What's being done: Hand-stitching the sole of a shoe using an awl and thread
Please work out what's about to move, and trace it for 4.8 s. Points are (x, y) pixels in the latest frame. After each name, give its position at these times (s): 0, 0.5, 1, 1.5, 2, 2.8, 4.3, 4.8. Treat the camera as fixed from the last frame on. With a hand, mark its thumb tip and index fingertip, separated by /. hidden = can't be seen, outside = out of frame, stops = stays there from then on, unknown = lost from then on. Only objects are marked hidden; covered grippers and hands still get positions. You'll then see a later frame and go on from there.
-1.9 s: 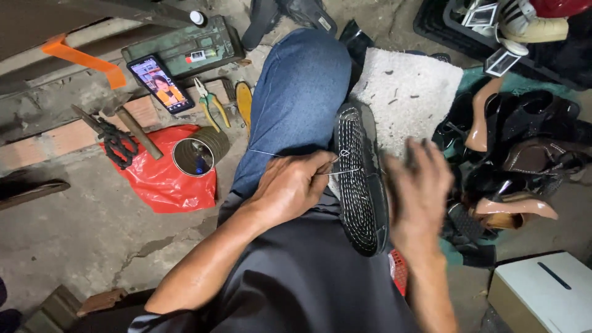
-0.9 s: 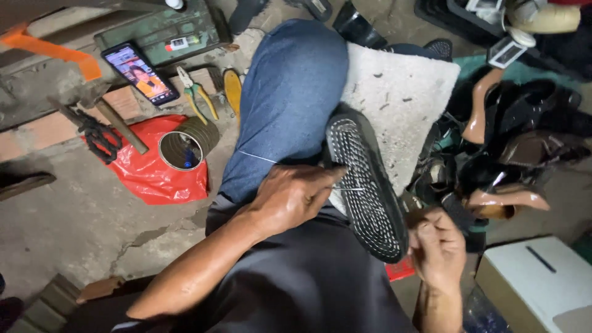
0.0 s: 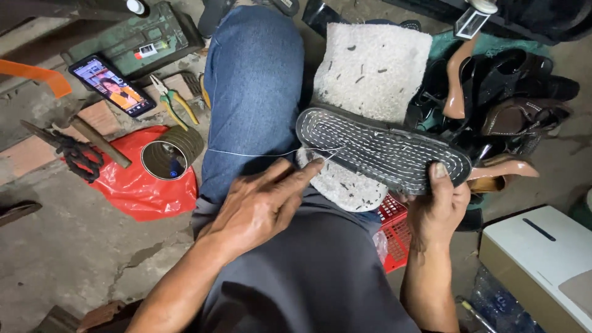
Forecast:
black sandal with white-stitched sole: (382, 151) (384, 151) (374, 163) (340, 166) (342, 166) (315, 180) (312, 173) (314, 170)
wooden-handled awl: (308, 168) (314, 170) (308, 160) (300, 157) (298, 152) hidden hidden hidden
white thread: (264, 155) (264, 155) (264, 155) (264, 155) (264, 155) (341, 178) (243, 154) (258, 147)
left hand: (291, 196)/(318, 159) (298, 196)/(326, 163) (286, 184)/(321, 156) (291, 170)/(315, 152) (293, 170)/(310, 148) (289, 172)/(299, 164) (234, 171)/(174, 194) (253, 173)/(249, 177)
right hand: (439, 169)/(432, 169) (440, 173)/(435, 172) (376, 194)/(364, 198) (347, 201)/(361, 170) (345, 202)/(342, 189) (348, 201)/(349, 193) (335, 187)/(338, 159) (399, 251)/(393, 244)

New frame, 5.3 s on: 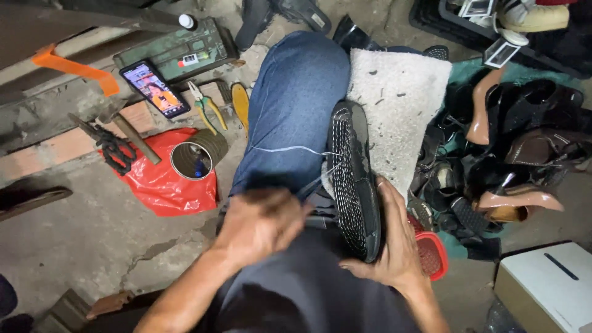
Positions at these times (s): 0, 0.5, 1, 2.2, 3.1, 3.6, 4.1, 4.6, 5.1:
black sandal with white-stitched sole: (355, 180) (357, 167) (373, 149) (347, 163) (403, 156) (407, 157) (396, 174) (364, 167) (380, 164)
wooden-handled awl: (305, 191) (308, 175) (246, 191) (326, 191) (335, 170) (352, 172) (333, 167) (324, 165) (317, 163)
white thread: (298, 148) (284, 141) (300, 148) (270, 159) (268, 144) stops
left hand: (306, 211)/(297, 215) (294, 157)/(298, 137) (265, 199)/(262, 197) (326, 189)/(321, 191) (321, 188)/(344, 168) (340, 186)/(368, 170) (317, 179)/(353, 163) (324, 172)/(348, 150) (214, 115)/(217, 107)
right hand: (337, 268)/(380, 186) (380, 225)/(384, 214) (398, 192)/(404, 192) (450, 199)/(432, 211) (441, 181)/(440, 179) (445, 192)/(456, 176) (390, 210)/(403, 185) (372, 205)/(390, 168) (383, 193)/(385, 162)

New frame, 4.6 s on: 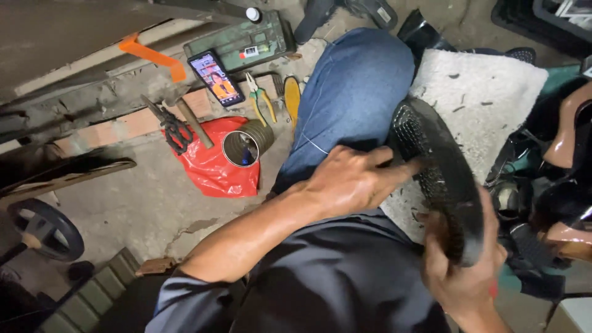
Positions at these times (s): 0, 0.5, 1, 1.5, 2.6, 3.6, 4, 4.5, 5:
black sandal with white-stitched sole: (441, 178) (453, 178) (461, 175) (472, 181) (475, 180) (441, 169) (435, 171) (415, 174) (413, 174)
wooden-handled awl: (391, 172) (380, 170) (391, 166) (399, 175) (399, 175) (374, 156) (381, 155) hidden hidden
white thread: (316, 145) (316, 145) (316, 145) (316, 145) (316, 145) (316, 145) (316, 145) (482, 182) hidden
left hand: (390, 179)/(420, 159) (289, 112)/(292, 104) (214, 97)/(186, 70) (216, 90)/(191, 65) (198, 85)/(196, 73) (301, 157)/(302, 134) (383, 171)/(389, 146) (384, 166)/(389, 159) (388, 163)/(387, 163)
right hand: (440, 220)/(468, 183) (452, 209)/(457, 177) (459, 206)/(464, 181) (470, 288)/(471, 258) (463, 232)/(460, 209) (436, 203)/(438, 178) (420, 214)/(444, 190) (506, 202)/(520, 190) (434, 180)/(434, 165)

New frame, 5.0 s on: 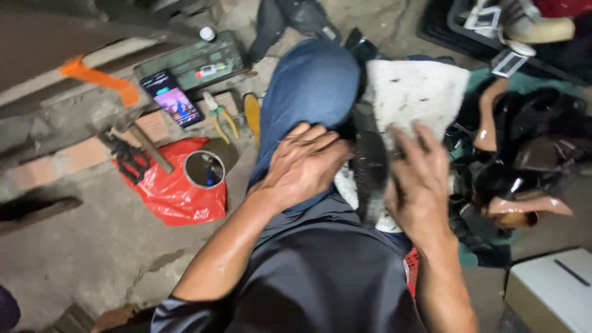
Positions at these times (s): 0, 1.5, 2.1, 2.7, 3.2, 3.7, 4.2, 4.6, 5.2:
black sandal with white-stitched sole: (369, 165) (356, 180) (359, 184) (357, 187) (359, 185) (364, 186) (360, 183) stops
wooden-handled awl: hidden (307, 164) (337, 179) (316, 181) (296, 183) (300, 183) (307, 187) stops
white thread: hidden (275, 146) (275, 146) (300, 178) (318, 171) (319, 171) (311, 175) stops
left hand: (346, 157)/(345, 157) (339, 169)/(337, 164) (349, 182)/(321, 173) (293, 197)/(247, 194) (305, 188)/(296, 191) (308, 187)/(303, 189) (310, 194)/(312, 192) (334, 190)/(327, 157) (327, 199)/(324, 193)
right hand: (389, 167)/(387, 154) (385, 196)/(380, 160) (386, 198)/(381, 167) (372, 201)/(376, 167) (411, 228)/(416, 242) (373, 239)/(388, 193) (342, 179)/(339, 167) (350, 176)/(346, 167) (354, 189)/(355, 154)

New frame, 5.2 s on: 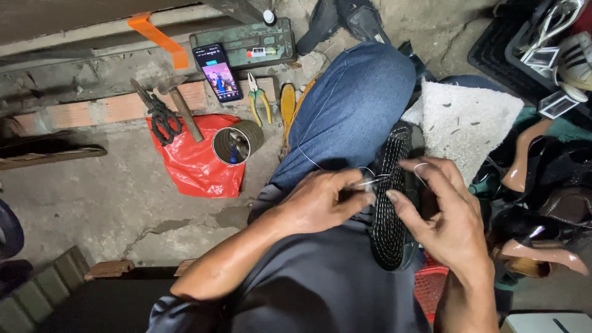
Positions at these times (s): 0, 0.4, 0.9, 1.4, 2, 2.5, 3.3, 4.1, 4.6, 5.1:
black sandal with white-stitched sole: (396, 195) (396, 195) (396, 195) (396, 195) (396, 195) (396, 195) (396, 197) (393, 196) (394, 196) (436, 190)
wooden-handled awl: (352, 186) (342, 218) (361, 189) (368, 192) (233, 165) (281, 177) (360, 197) (367, 199) (368, 199) (370, 169)
white thread: (368, 173) (343, 177) (367, 177) (376, 175) (312, 166) (342, 170) (305, 165) stops
left hand: (366, 203)/(362, 196) (351, 219)/(347, 216) (347, 187)/(369, 176) (359, 184)/(371, 168) (258, 170)/(247, 175) (222, 140)/(210, 126) (362, 195)/(369, 189) (363, 199)/(378, 186) (363, 199)/(378, 188) (371, 196)/(396, 174)
right hand: (394, 199)/(404, 165) (404, 196)/(425, 156) (438, 224)/(432, 227) (462, 221)/(480, 222) (414, 206)/(418, 202) (480, 226)/(487, 230) (477, 241)/(459, 255) (380, 286)/(416, 219) (373, 280)/(396, 234) (446, 224)/(452, 217)

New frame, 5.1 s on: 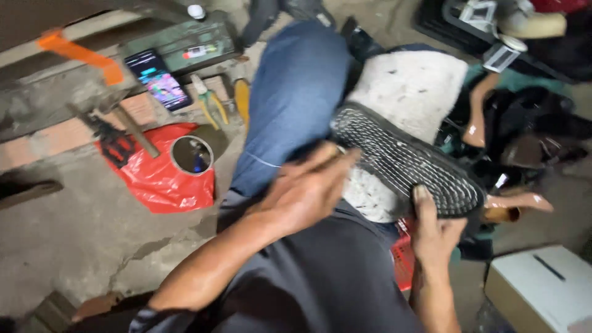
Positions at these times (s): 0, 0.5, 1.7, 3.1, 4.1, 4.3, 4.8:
black sandal with white-stitched sole: (407, 162) (412, 168) (408, 167) (406, 154) (404, 149) (404, 155) (397, 166)
wooden-handled awl: (331, 155) (362, 176) (361, 174) hidden (348, 144) hidden hidden
left hand: (337, 182)/(357, 155) (338, 197)/(374, 169) (343, 192)/(378, 169) (354, 169)/(380, 150) (347, 158)/(373, 139) (338, 165)/(361, 145) (342, 165)/(358, 151)
right hand: (422, 195)/(427, 186) (437, 195)/(428, 191) (431, 195)/(426, 192) (402, 191)/(411, 179) (402, 186)/(406, 173) (390, 192)/(398, 170) (372, 211)/(382, 188)

